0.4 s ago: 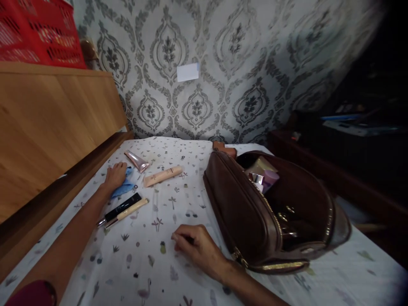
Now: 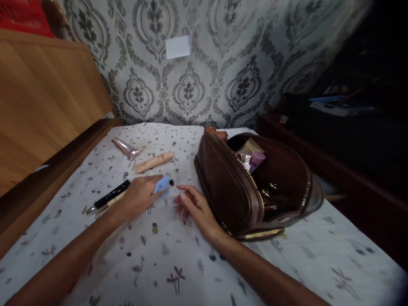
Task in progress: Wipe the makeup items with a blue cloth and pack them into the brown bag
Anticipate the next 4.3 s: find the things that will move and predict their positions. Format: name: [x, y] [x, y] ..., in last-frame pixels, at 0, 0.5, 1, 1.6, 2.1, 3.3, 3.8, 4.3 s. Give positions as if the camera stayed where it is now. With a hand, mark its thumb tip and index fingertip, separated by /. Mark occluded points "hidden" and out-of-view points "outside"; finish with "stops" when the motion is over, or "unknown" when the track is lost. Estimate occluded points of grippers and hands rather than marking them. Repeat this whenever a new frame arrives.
blue cloth: [162, 184] [156, 200] [146, 211] [139, 214] [141, 217] [148, 216] [147, 215] [159, 226]
white makeup tube with black cap: [168, 182] [174, 196] [172, 194] [168, 201] [166, 204] [170, 200] [173, 196] [178, 203]
left hand: [164, 182]/[159, 188] [158, 188]/[166, 178] [163, 198]/[162, 195] [158, 203]/[152, 208] [158, 204]/[154, 208] [161, 200]/[157, 201] [161, 201]/[158, 200] [170, 212]/[172, 203]
right hand: [178, 193]/[175, 191] [179, 196]/[181, 195] [181, 196]/[182, 196] [180, 203]/[178, 201] [181, 205]/[181, 203] [183, 208]/[183, 208] [187, 199]/[190, 203] [189, 199]/[193, 206]

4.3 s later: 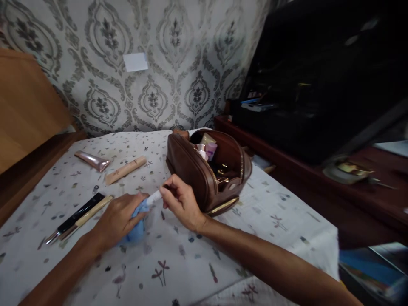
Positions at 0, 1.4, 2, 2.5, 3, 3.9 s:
blue cloth: [137, 223] [211, 198] [206, 198] [200, 203] [195, 211] [105, 201]
white makeup tube with black cap: [154, 197] [218, 184] [218, 183] [222, 185] stops
left hand: [146, 207]/[149, 200] [192, 189]/[217, 179] [192, 194]/[217, 181] [184, 200]/[212, 186] [178, 207]/[198, 190] [105, 202]/[101, 203]
right hand: [160, 187]/[165, 193] [222, 173]/[225, 178] [222, 170]/[220, 170] [209, 158]/[202, 156] [223, 145]/[213, 138] [148, 210]/[141, 206]

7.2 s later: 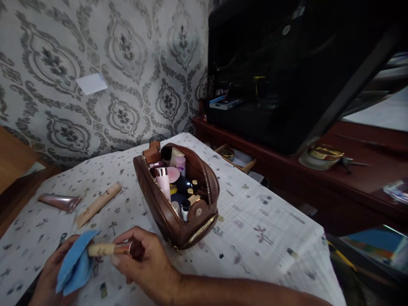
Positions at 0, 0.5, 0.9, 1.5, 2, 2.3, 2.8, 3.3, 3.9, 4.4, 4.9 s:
blue cloth: hidden [104, 281] [157, 188] [146, 192] [146, 192] [146, 192] [148, 192] [148, 194] [127, 222] [131, 227] [124, 242]
beige tube with silver cap: [108, 249] [133, 251] [197, 160] [170, 178] [160, 180] hidden hidden hidden [156, 163] [152, 166] hidden
right hand: [101, 267]/[112, 249] [118, 272]/[122, 269] [192, 154]/[189, 158] [165, 173]/[165, 171] [158, 182]/[158, 177] [171, 181]/[165, 180] [161, 175]/[155, 170] [157, 177]/[158, 174] [151, 167]/[155, 163] [148, 154]/[151, 164] unknown

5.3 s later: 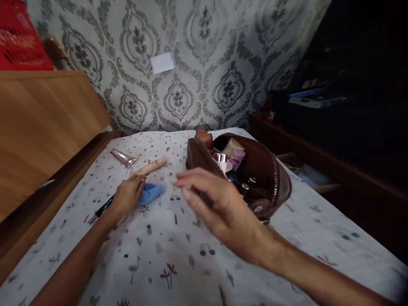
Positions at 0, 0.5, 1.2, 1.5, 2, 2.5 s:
blue cloth: [150, 193] [117, 194] [143, 181] [130, 177] [150, 193] [137, 188]
black tube with silver cap: [104, 207] [123, 204] [155, 199] [147, 195] [151, 183] [149, 195]
left hand: [143, 181]/[146, 180] [119, 200]/[113, 196] [154, 180]/[151, 187] [138, 174]/[139, 179] [153, 186]/[161, 197] [140, 176]/[144, 181]
right hand: [185, 189]/[175, 190] [147, 219]/[143, 220] [150, 212]/[159, 215] [153, 206]/[155, 208] [158, 201]/[165, 200] [158, 212]/[158, 210]

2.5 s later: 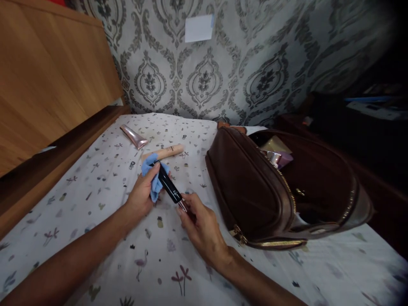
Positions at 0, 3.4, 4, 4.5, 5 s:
blue cloth: [154, 174] [219, 218] [235, 204] [203, 200] [196, 203]
black tube with silver cap: [170, 186] outside [320, 179] [288, 150] [268, 146]
left hand: [160, 160]/[162, 167] [291, 252]/[243, 220] [302, 228]/[269, 225] [243, 219]/[222, 216] [230, 218]/[211, 215]

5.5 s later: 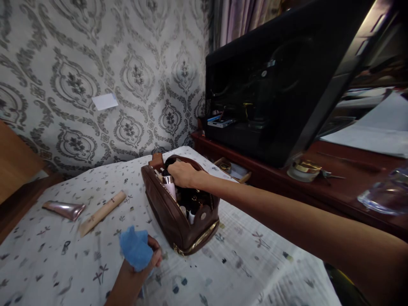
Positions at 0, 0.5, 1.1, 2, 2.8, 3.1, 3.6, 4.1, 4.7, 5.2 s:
blue cloth: [136, 247] [138, 247] [138, 248] [79, 200] [83, 249] [86, 281] [104, 232] [116, 233] [122, 235] [106, 242]
metallic pink tube: [64, 209] [64, 209] [64, 209] [49, 208] [95, 244] [119, 263] [122, 251] [122, 251] [118, 256] [110, 259]
left hand: [160, 246]/[156, 249] [162, 248]/[156, 252] [162, 248]/[156, 250] [82, 211]/[77, 209] unknown

